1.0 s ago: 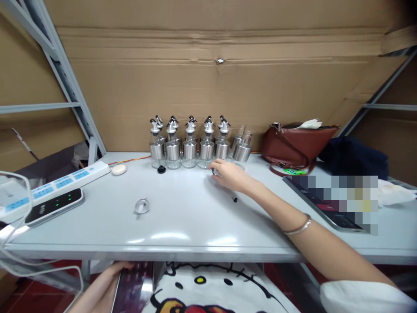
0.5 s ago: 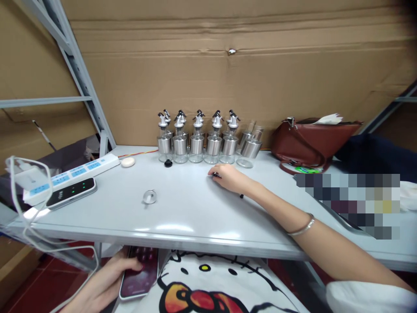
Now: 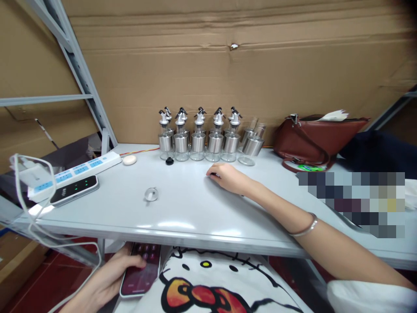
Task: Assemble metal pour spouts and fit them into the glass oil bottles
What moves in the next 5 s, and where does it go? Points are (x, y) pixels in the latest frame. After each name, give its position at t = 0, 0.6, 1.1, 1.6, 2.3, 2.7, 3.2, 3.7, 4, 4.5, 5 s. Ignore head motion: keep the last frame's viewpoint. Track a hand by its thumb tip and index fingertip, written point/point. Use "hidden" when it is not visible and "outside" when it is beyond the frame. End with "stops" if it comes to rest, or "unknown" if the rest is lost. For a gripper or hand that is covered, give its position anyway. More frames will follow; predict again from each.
black and silver pour spout: (214, 175) (214, 174) (205, 172) (202, 184) (206, 172) (212, 162) (208, 171) (204, 186) (206, 181) (208, 186) (206, 175)
smartphone with red screen: (140, 270) (138, 273) (146, 262) stops
right hand: (213, 175)/(206, 177) (213, 175)/(206, 177) (204, 173)/(195, 174) (202, 191)/(194, 178) (202, 178)/(196, 168) (210, 165)/(204, 160) (203, 176)/(203, 168) (204, 189)/(200, 187) (207, 190)/(193, 176) (204, 193)/(195, 181) (205, 180)/(199, 173)

